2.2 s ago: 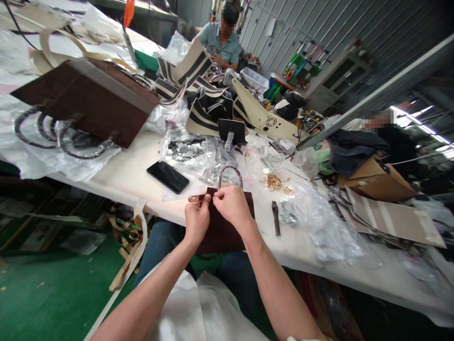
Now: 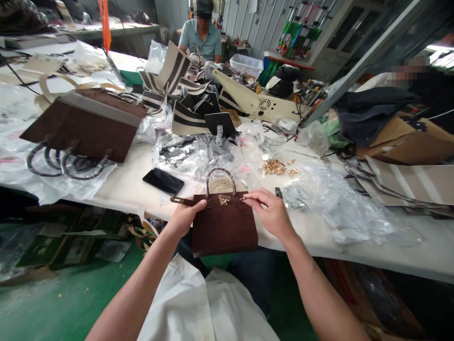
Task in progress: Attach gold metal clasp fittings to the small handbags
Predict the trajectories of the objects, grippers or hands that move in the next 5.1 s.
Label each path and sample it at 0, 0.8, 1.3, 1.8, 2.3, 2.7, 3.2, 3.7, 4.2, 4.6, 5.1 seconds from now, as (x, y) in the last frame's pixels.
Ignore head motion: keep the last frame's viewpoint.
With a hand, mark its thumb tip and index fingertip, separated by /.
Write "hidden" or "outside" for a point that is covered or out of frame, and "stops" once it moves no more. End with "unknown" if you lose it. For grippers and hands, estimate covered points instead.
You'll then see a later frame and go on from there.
right hand: (250, 196)/(246, 195) (241, 197)/(241, 199) (246, 202)/(244, 200) (244, 203)/(240, 205) (248, 206)/(263, 191) (262, 205)/(281, 196) (261, 198)/(257, 196) (249, 200)/(246, 196) (248, 201)/(250, 194) (249, 198)/(249, 193) (250, 196)/(249, 187)

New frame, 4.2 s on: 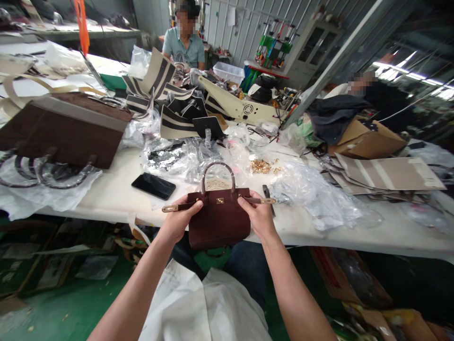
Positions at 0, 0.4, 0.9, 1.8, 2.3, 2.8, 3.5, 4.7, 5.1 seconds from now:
small brown handbag panel with beige backing: (219, 218) (220, 218) (219, 217) (279, 219) (324, 259) (229, 228) (217, 232) (222, 216) (222, 220)
left hand: (204, 202)/(202, 199) (204, 201)/(203, 198) (204, 197)/(203, 194) (293, 339)/(305, 208) (260, 141)/(224, 74) (205, 223)/(197, 209) (207, 210)/(201, 208) (212, 203)/(205, 204) (210, 190)/(204, 190)
right hand: (239, 198)/(241, 193) (240, 196)/(240, 191) (241, 194)/(240, 186) (255, 213)/(293, 188) unknown

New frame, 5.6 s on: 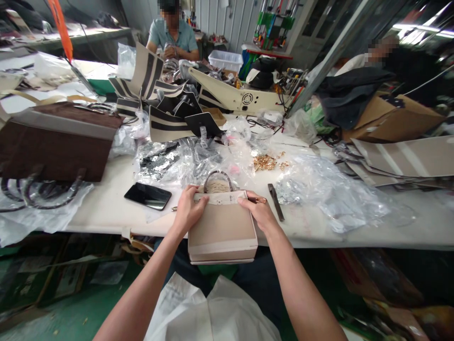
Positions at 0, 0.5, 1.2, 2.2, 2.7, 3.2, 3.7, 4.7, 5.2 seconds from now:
small brown handbag panel with beige backing: (222, 227) (222, 230) (221, 230) (221, 228) (220, 232) (221, 230) (222, 229) (221, 227) (212, 226)
left hand: (206, 196)/(203, 196) (207, 200)/(204, 198) (206, 199)/(203, 201) (208, 203)/(202, 199) (209, 201)/(201, 198) (211, 201)/(200, 198) (209, 201)/(200, 198) (208, 208)/(201, 200) (208, 208)/(200, 200)
right hand: (238, 199)/(238, 197) (240, 203)/(239, 201) (238, 203)/(238, 203) (239, 203)/(239, 197) (242, 202)/(247, 191) (242, 202)/(247, 191) (243, 202)/(248, 191) (253, 201)/(267, 190) (167, 163)/(163, 167)

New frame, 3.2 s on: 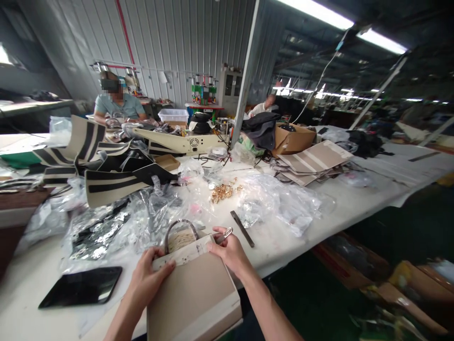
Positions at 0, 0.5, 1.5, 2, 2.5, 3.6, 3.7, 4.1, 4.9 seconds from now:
small brown handbag panel with beige backing: (192, 294) (193, 290) (191, 289) (181, 293) (177, 291) (182, 303) (183, 303) (180, 303) (183, 300)
small silver backing plate: hidden hidden hidden hidden (104, 231) hidden hidden hidden (187, 265)
left hand: (173, 259)/(161, 259) (171, 260)/(161, 258) (172, 269)/(163, 261) (172, 269)/(161, 262) (171, 270)/(160, 263) (175, 254)/(163, 243) (176, 253)/(165, 240) (173, 261)/(163, 258) (174, 272)/(181, 263)
right hand: (207, 245)/(212, 229) (208, 245)/(213, 229) (217, 240)/(229, 222) (109, 231)/(106, 237) (110, 230)/(109, 234) (194, 274)/(188, 276) stops

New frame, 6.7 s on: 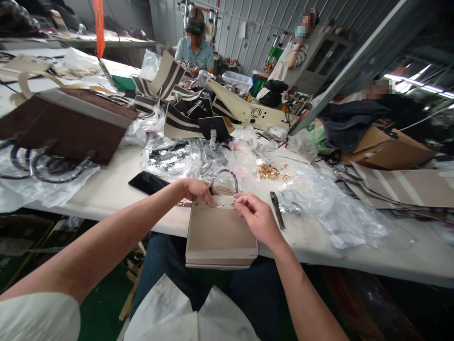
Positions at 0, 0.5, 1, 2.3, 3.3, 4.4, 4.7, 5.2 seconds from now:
small brown handbag panel with beige backing: (221, 232) (219, 206) (216, 209) (221, 234) (220, 236) (222, 233) (221, 231) (217, 230)
small silver backing plate: (233, 202) hidden hidden (222, 202) (224, 208) stops
flat dark metal tool: (277, 210) (277, 210) (277, 210) (277, 210) (277, 210) (264, 207) (257, 206) (241, 202)

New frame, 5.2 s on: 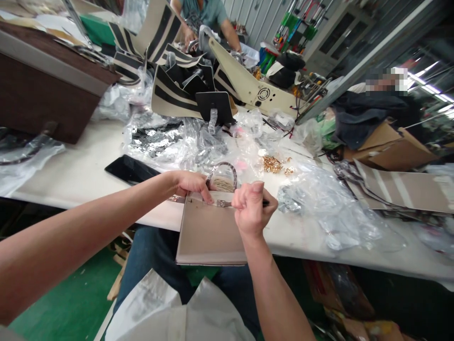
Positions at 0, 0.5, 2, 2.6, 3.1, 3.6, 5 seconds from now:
flat dark metal tool: (247, 204) (250, 205) (244, 198) (249, 201) (243, 202) (241, 195) (226, 193)
right hand: (257, 183)/(249, 209) (258, 183)/(251, 208) (253, 154)/(252, 185) (268, 159)/(261, 191) (255, 170)/(248, 198) (266, 140)/(261, 174) (233, 144)/(239, 172)

